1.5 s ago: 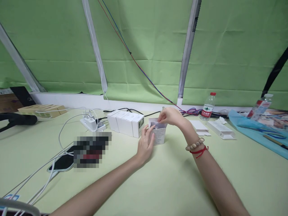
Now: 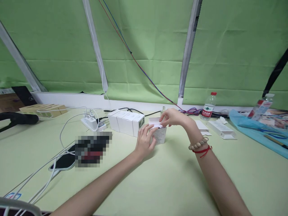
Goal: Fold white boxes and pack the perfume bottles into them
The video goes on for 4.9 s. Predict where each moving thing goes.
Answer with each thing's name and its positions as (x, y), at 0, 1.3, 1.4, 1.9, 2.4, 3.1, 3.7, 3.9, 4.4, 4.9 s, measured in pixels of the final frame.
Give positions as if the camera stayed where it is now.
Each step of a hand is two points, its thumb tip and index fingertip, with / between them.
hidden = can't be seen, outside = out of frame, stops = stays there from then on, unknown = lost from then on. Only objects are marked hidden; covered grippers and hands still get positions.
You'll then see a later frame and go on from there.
white printed perfume box: (159, 134) (158, 135) (158, 135) (159, 135) (159, 135) (159, 135) (160, 136) (159, 135) (154, 132) (140, 124)
left hand: (153, 136)/(158, 129) (152, 132)/(155, 130) (152, 132)/(155, 130) (152, 133)/(155, 128) (153, 135)/(156, 130) (153, 135)/(155, 127) (156, 136)/(157, 126) (162, 142)/(156, 124) (155, 140)/(151, 125) (144, 131)/(147, 123)
right hand: (163, 125)/(160, 124) (159, 127)/(157, 126) (159, 127)/(158, 126) (159, 129)/(158, 125) (159, 131)/(157, 125) (159, 132)/(157, 126) (158, 131)/(159, 125) (156, 130)/(159, 120) (146, 126)/(152, 125) (151, 140)/(157, 131)

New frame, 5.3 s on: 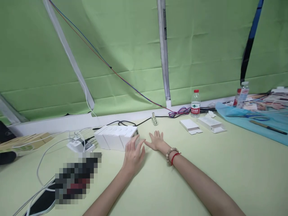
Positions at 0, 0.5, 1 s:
plain white notched box insert: (190, 125) (190, 125) (198, 125)
left hand: (142, 147)/(146, 140) (151, 153)/(153, 149) (152, 154)/(154, 149)
right hand: (144, 141)/(150, 133) (159, 130)/(157, 129) (185, 119)/(191, 117)

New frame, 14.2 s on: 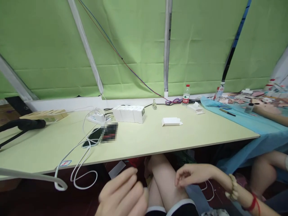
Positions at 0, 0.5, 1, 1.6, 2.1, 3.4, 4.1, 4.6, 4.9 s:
plain white notched box insert: (171, 121) (167, 122) (154, 126) (151, 123) (144, 126) (148, 132) (153, 137) stops
left hand: (140, 197)/(143, 200) (155, 135)/(157, 134) (154, 132)/(153, 128) (144, 123)/(144, 123) (143, 124)/(136, 122) (143, 127)/(143, 125) (150, 125)/(150, 124) (148, 125)/(150, 127) (148, 126)/(148, 128)
right hand: (182, 188)/(176, 188) (167, 127)/(170, 118) (159, 129)/(156, 125) (150, 138)/(143, 136) (150, 138)/(145, 137) (151, 142)/(149, 128) (153, 132)/(156, 119) (154, 133)/(154, 122) (158, 125)/(158, 122)

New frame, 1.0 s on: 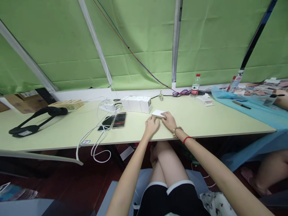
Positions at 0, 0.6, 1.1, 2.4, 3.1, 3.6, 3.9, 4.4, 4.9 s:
plain white notched box insert: (158, 114) (155, 111) (149, 114) (153, 119) (157, 124) (158, 125) (158, 125) (158, 126) (148, 121)
left hand: (159, 120)/(158, 117) (149, 112)/(149, 112) (148, 113)/(142, 111) (148, 116)/(148, 114) (154, 114)/(154, 113) (153, 114)/(154, 116) (152, 114)/(153, 117) (154, 116)/(154, 121) (148, 113)/(148, 117)
right hand: (163, 118)/(161, 114) (154, 125)/(148, 123) (154, 126)/(150, 124) (155, 129)/(154, 116) (157, 120)/(161, 108) (158, 121)/(158, 111) (163, 115)/(162, 112) (179, 115)/(180, 112) (193, 108)/(197, 107)

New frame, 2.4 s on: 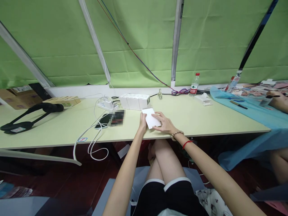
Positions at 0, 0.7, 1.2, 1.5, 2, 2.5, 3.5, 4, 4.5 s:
plain white notched box insert: (151, 118) (155, 122) (157, 123) (156, 123) (156, 125) (147, 119) (152, 111) (152, 108) (153, 106)
white printed perfume box: (204, 100) (204, 100) (204, 100) (204, 100) (204, 100) (204, 100) (162, 102) (160, 103) (163, 106)
left hand: (146, 114)/(147, 112) (153, 112)/(153, 111) (152, 112)/(153, 114) (151, 112)/(151, 115) (152, 114)/(152, 119) (147, 111)/(146, 116) (155, 107)/(152, 113) (152, 107)/(152, 110) (149, 105)/(151, 109)
right hand: (153, 127)/(152, 115) (156, 119)/(159, 107) (157, 120)/(157, 109) (162, 113)/(161, 111) (177, 114)/(179, 111) (192, 107)/(196, 107) (165, 108)/(168, 112) (165, 108)/(166, 108) (171, 106)/(169, 107)

